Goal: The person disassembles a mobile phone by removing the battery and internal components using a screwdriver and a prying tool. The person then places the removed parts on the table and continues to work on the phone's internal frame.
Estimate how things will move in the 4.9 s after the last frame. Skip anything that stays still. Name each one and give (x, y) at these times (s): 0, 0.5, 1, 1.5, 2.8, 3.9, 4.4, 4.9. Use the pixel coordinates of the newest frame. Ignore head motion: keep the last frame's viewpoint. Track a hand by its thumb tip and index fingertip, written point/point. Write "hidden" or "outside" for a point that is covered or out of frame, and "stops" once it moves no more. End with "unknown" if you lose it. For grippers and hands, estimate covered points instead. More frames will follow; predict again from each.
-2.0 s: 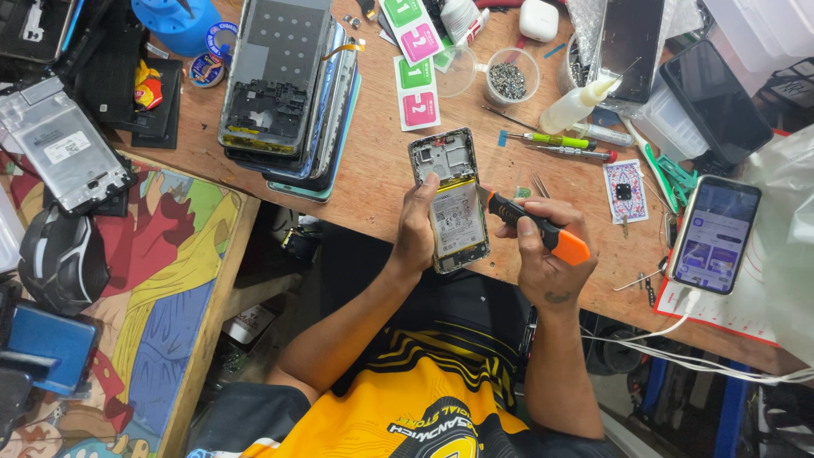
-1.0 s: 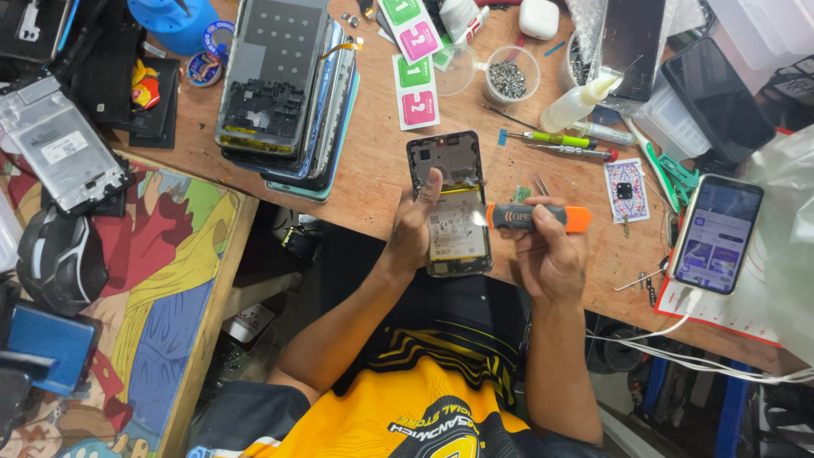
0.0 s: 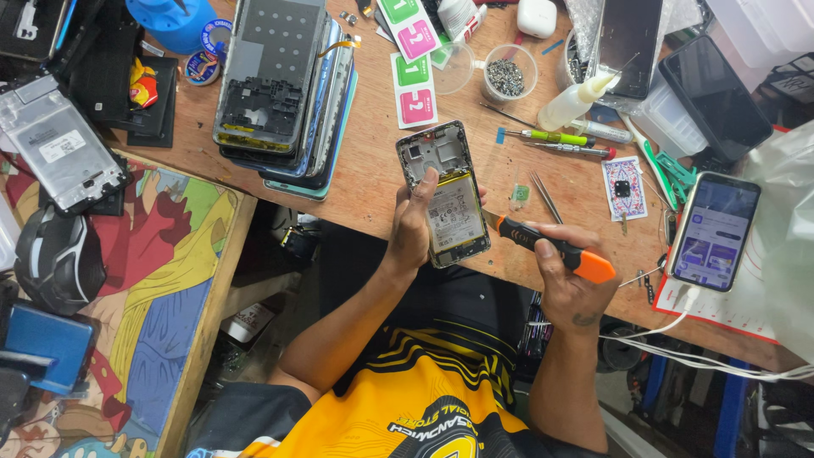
opened phone frame: (444, 193) (445, 195) (448, 201) (444, 191) (426, 212) (475, 204) (530, 184) (531, 182)
yellow-edged phone battery: (453, 214) (454, 215) (454, 223) (455, 231) (541, 192) hidden (457, 206) (417, 206)
orange and black utility knife: (551, 247) (550, 246) (540, 234) (527, 232) (596, 239) (555, 201) stops
left hand: (430, 172)/(469, 178) (435, 173)/(472, 182) (433, 175)/(477, 179) (442, 195)/(476, 182) (410, 223)/(440, 184) (432, 166)/(472, 168) (471, 243)/(463, 174) (421, 221)/(401, 199)
right hand: (542, 241)/(551, 227) (543, 238)/(549, 226) (546, 229)/(542, 216) (532, 231)/(526, 215) (538, 209)/(578, 204) (510, 236)/(513, 211) (524, 220)/(530, 210) (525, 219)/(535, 205)

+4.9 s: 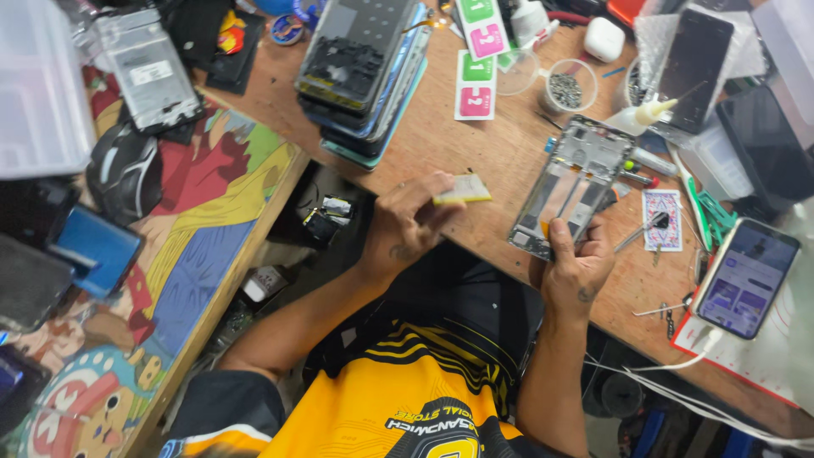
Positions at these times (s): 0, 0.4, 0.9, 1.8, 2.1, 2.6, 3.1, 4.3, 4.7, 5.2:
opened phone frame: (571, 188) (568, 189) (561, 187) (548, 195) (557, 198) (524, 190) (521, 190) (498, 187) stops
yellow-edged phone battery: (462, 190) (338, 241) hidden hidden hidden hidden hidden hidden hidden hidden
metal tweezers: (639, 232) (639, 232) (639, 232) (639, 232) (639, 232) (639, 232) (654, 233) (540, 216) (541, 258) (528, 257)
left hand: (463, 204)/(447, 181) (324, 213)/(331, 222) (328, 203)/(321, 211) (483, 254)/(462, 228) (528, 203)/(518, 196) (496, 191)/(490, 194) (520, 210)/(504, 164) (499, 213)/(514, 189) stops
right hand: (559, 223)/(571, 212) (553, 224)/(564, 214) (547, 224)/(559, 214) (536, 230)/(546, 220) (541, 232)/(550, 219) (546, 242)/(567, 212) (627, 245)/(654, 232) (554, 243)/(547, 230) (532, 240)/(538, 239) (518, 237)/(527, 234)

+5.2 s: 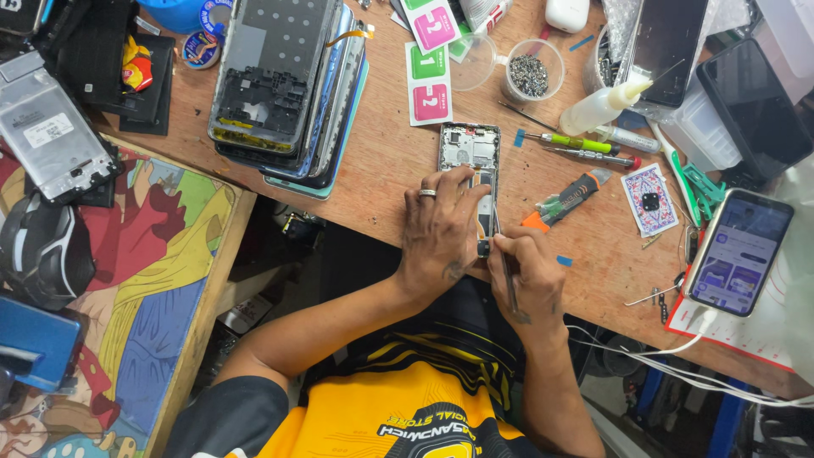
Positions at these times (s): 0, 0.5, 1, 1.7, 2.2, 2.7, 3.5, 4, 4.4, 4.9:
metal tweezers: (506, 263) (509, 260) (501, 262) (504, 259) (510, 258) (512, 255) (510, 255) (520, 251) (512, 247) (522, 240)
left hand: (472, 219)/(485, 187) (470, 218)/(485, 187) (473, 220)/(486, 188) (473, 221)/(485, 189) (473, 221)/(486, 189) (481, 220)/(488, 191) (479, 218)/(487, 190) (479, 217)/(486, 193) (487, 202)/(483, 191) (485, 203)/(482, 189)
right hand: (494, 243)/(503, 240) (495, 240)/(505, 241) (490, 240)/(499, 241) (490, 240)/(502, 242) (497, 237)/(508, 238) (498, 236)/(508, 237) (496, 237)/(507, 236) (500, 233)/(512, 231) (496, 228)/(509, 226) (505, 218)/(515, 217)

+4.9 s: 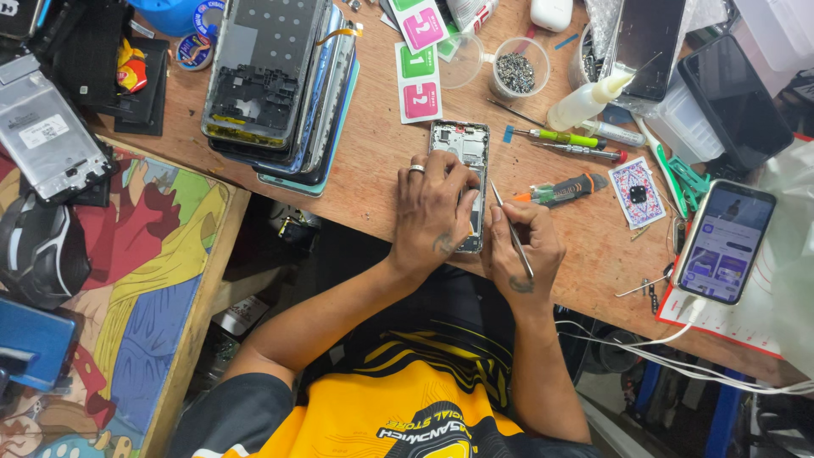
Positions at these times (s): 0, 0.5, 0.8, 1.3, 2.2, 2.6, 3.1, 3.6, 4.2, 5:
metal tweezers: (513, 232) (502, 228) (505, 227) (503, 221) (519, 211) (519, 202) (513, 187) stops
left hand: (475, 195)/(472, 182) (475, 197)/(477, 171) (475, 197)/(475, 169) (475, 197)/(475, 170) (468, 188)/(471, 157) (469, 168)/(477, 144) (464, 183)/(477, 156) (462, 186)/(477, 158) (463, 187)/(478, 159) (471, 178)/(480, 164)
right hand: (495, 210)/(504, 209) (487, 207)/(497, 208) (490, 206)/(499, 207) (488, 198)/(497, 199) (501, 256)/(517, 187) (515, 212)/(522, 187) (511, 191)/(510, 177) (512, 191)/(508, 177) (506, 189)/(513, 175) (514, 192)/(510, 177)

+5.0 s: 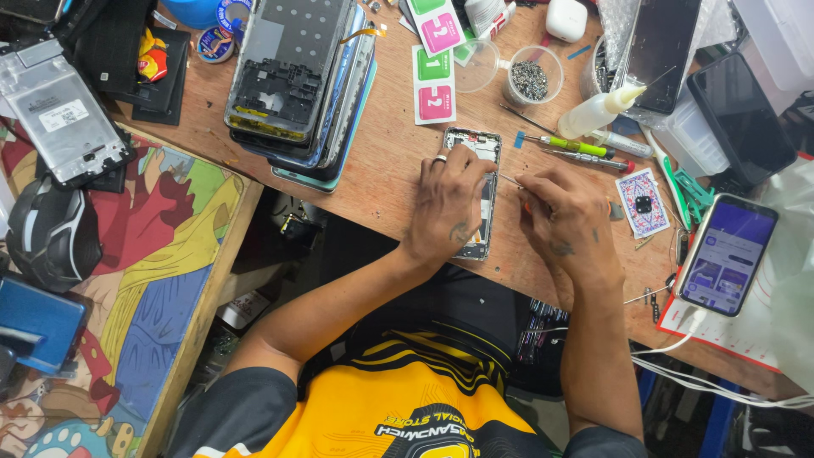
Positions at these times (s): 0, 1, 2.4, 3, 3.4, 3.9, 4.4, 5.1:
left hand: (482, 180)/(492, 167) (485, 177)/(487, 174) (481, 184)/(490, 155) (491, 185)/(481, 185) (487, 188)/(487, 179) stops

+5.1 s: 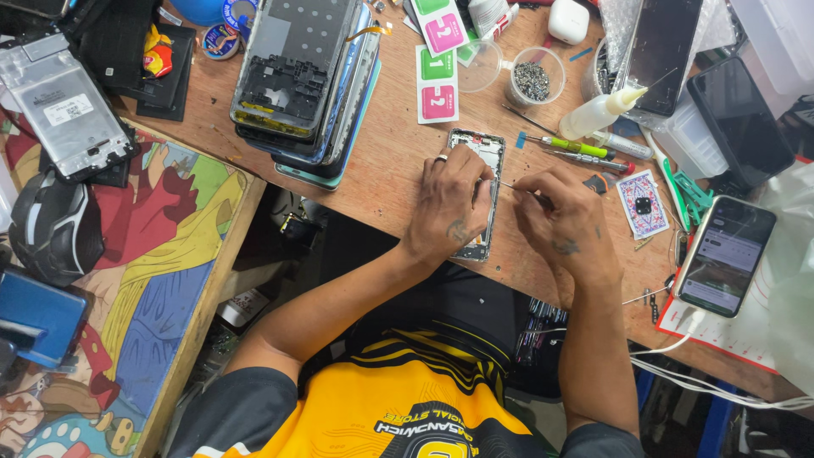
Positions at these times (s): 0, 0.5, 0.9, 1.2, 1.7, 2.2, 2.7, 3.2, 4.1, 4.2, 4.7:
metal tweezers: (528, 192) (520, 191) (526, 194) (520, 190) (551, 191) (555, 224) hidden hidden hidden hidden hidden
left hand: (488, 186)/(487, 179) (491, 191)/(487, 185) (491, 191)/(487, 187) (489, 192)/(486, 187) (489, 192)/(488, 187) (488, 192)/(492, 182) (484, 197)/(491, 185) (485, 193)/(494, 165) (494, 201)/(492, 166) stops
right hand: (519, 196)/(520, 185) (525, 204)/(516, 188) (522, 202)/(521, 190) (521, 196)/(518, 188) (534, 187)/(534, 173) (529, 210)/(532, 201) (534, 226)/(534, 192) (513, 216)/(515, 192) (506, 211)/(505, 197) (506, 210)/(504, 194) (505, 209)/(504, 189)

